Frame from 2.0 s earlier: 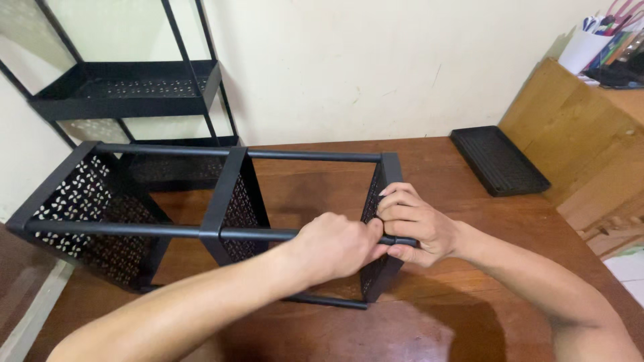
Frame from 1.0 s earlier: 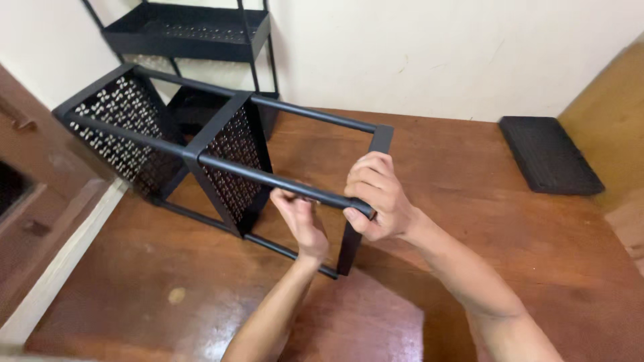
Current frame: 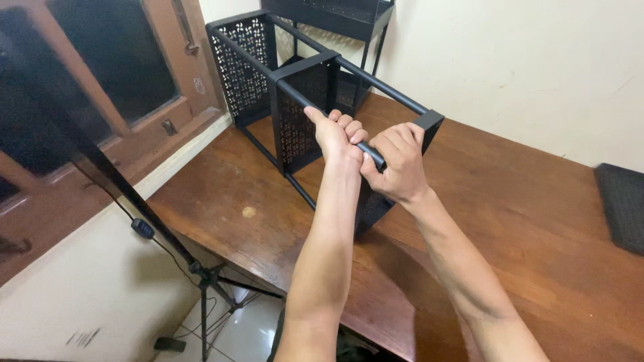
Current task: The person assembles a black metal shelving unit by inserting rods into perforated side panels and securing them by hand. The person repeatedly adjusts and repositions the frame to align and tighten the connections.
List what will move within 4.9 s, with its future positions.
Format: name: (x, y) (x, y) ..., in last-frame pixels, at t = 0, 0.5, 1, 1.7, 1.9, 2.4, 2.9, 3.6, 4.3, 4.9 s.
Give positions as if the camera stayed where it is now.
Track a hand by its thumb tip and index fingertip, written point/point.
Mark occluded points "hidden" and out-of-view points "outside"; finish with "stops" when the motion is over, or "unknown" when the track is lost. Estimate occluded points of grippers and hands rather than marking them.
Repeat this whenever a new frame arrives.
black three-tier perforated shelf frame: (304, 116) (299, 108) (299, 99) (298, 98) (299, 96) (301, 105) (340, 108) (355, 93) (351, 98) (325, 116)
left hand: (304, 109)/(335, 120) (315, 129)/(300, 106) (355, 158)/(348, 153) (360, 157)/(353, 151) (358, 161)/(349, 155) (394, 151)/(386, 149) (448, 157)/(440, 155) (437, 182)/(421, 173) (437, 179)/(424, 172) (437, 198)/(418, 195)
right hand: (363, 156)/(372, 149) (365, 161)/(374, 150) (364, 162)/(370, 152) (365, 163)/(372, 150) (366, 164)/(371, 152) (398, 166)/(404, 146) (453, 162)/(460, 144) (452, 184)/(458, 171) (446, 181)/(457, 173) (434, 199)/(446, 188)

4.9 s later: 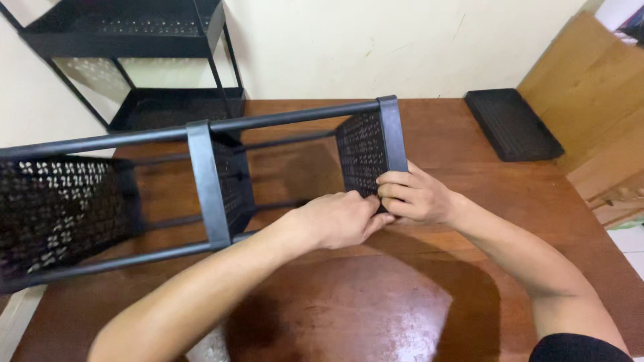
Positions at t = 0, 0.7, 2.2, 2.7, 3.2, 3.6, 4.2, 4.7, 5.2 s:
black three-tier perforated shelf frame: (223, 186) (260, 180) (238, 200) (228, 207) (237, 212) (224, 223) (235, 212) (253, 212) (260, 205)
left hand: (388, 220)/(365, 219) (379, 232)/(370, 225) (369, 296)/(325, 283) (253, 269)/(253, 260) (231, 252)/(258, 248) (233, 263)/(265, 258) (232, 256)/(263, 252) (376, 258)/(368, 244) (402, 270)/(376, 271)
right hand: (381, 215)/(388, 202) (400, 222)/(424, 184) (354, 298)/(352, 271) (313, 294)/(322, 279) (312, 292)/(319, 278) (322, 289)/(324, 275) (319, 286)/(325, 275) (386, 259)/(383, 240) (401, 270)/(400, 254)

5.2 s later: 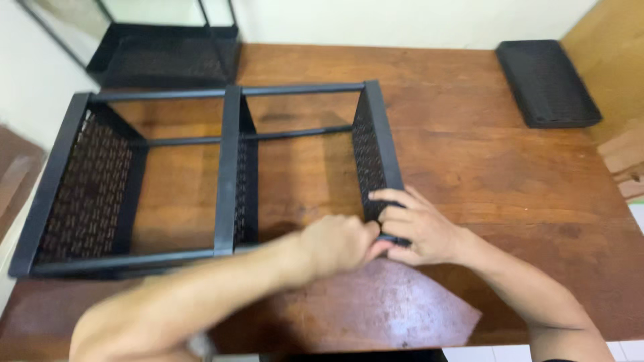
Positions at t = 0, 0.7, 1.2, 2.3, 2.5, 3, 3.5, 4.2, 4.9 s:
black three-tier perforated shelf frame: (238, 176) (242, 159) (240, 165) (243, 167) (233, 169) (214, 190) (188, 214) (194, 212) (239, 184)
left hand: (389, 248)/(362, 247) (389, 244)/(359, 249) (389, 243)/(364, 247) (382, 251)/(356, 248) (365, 256)/(341, 235) (227, 257)/(257, 243) (190, 246)/(228, 242) (193, 248)/(229, 245) (167, 265)/(127, 263)
right hand: (388, 247)/(388, 232) (390, 246)/(392, 236) (393, 243)/(395, 234) (390, 246)/(396, 237) (375, 248)/(382, 240) (316, 281)/(319, 257) (311, 274)/(314, 260) (311, 279)/(308, 254) (381, 213)/(382, 195)

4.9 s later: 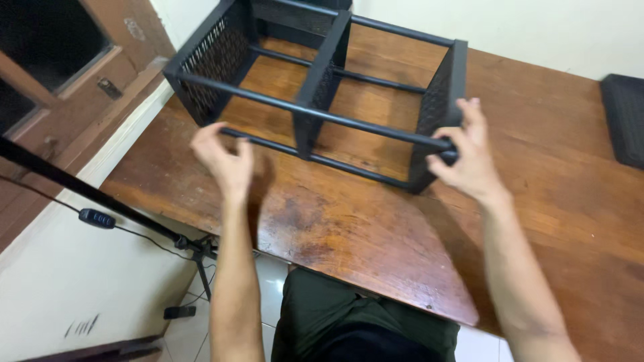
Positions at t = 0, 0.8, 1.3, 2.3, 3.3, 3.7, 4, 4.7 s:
black three-tier perforated shelf frame: (322, 90) (449, 105) (489, 113) (491, 125) (546, 160) (563, 156) (592, 168) outside
left hand: (243, 140)/(220, 121) (361, 173)/(367, 144) (371, 138)/(406, 122) (413, 117)/(432, 84) (425, 208)/(416, 189) (443, 220)/(435, 206) (461, 227)/(457, 211) (520, 239)/(515, 223)
right hand: (431, 158)/(438, 140) (501, 144)/(528, 123) (518, 180)/(524, 141) (537, 241)/(531, 218) (433, 202)/(441, 219) (447, 236)/(459, 226) (467, 240)/(482, 235) (518, 250)/(530, 248)

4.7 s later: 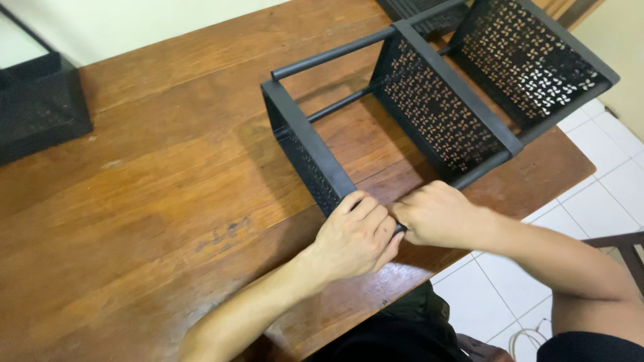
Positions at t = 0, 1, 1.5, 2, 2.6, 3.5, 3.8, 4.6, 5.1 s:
black three-tier perforated shelf frame: (441, 101) (485, 85) (481, 83) (474, 79) (448, 86) (387, 129) (374, 128) (310, 149) (303, 140)
left hand: (401, 239)/(386, 225) (446, 207)/(430, 199) (439, 208)/(423, 196) (430, 212)/(416, 200) (393, 211)/(385, 195) (318, 258)/(306, 243) (312, 264)/(299, 248) (164, 187)/(135, 186) (157, 187)/(139, 190)
right hand: (403, 224)/(409, 217) (492, 154)/(484, 175) (490, 150)/(479, 180) (476, 154)/(471, 184) (437, 157)/(428, 181) (329, 252)/(339, 242) (337, 261)/(346, 247) (190, 219)/(201, 212) (196, 218)/(201, 203)

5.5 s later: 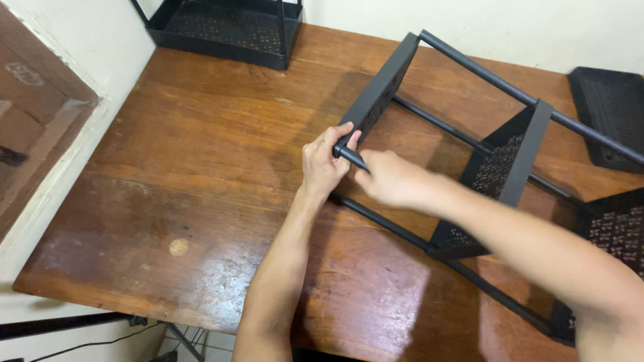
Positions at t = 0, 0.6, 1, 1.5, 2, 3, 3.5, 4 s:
black three-tier perforated shelf frame: (498, 176) (519, 180) (572, 180) (578, 178) (583, 169) (495, 151) (507, 102) (517, 111)
left hand: (357, 135)/(346, 129) (378, 177)/(378, 153) (437, 227)/(445, 203) (435, 223)/(441, 207) (436, 220)/(441, 205) (366, 219)/(363, 207) (419, 173)/(416, 159) (408, 160)/(408, 150)
right hand: (360, 175)/(365, 173) (389, 201)/(393, 202) (451, 217)/(463, 217) (455, 210)/(469, 217) (451, 219)/(471, 217) (486, 187)/(462, 201) (497, 127)/(485, 157) (486, 130)/(475, 157)

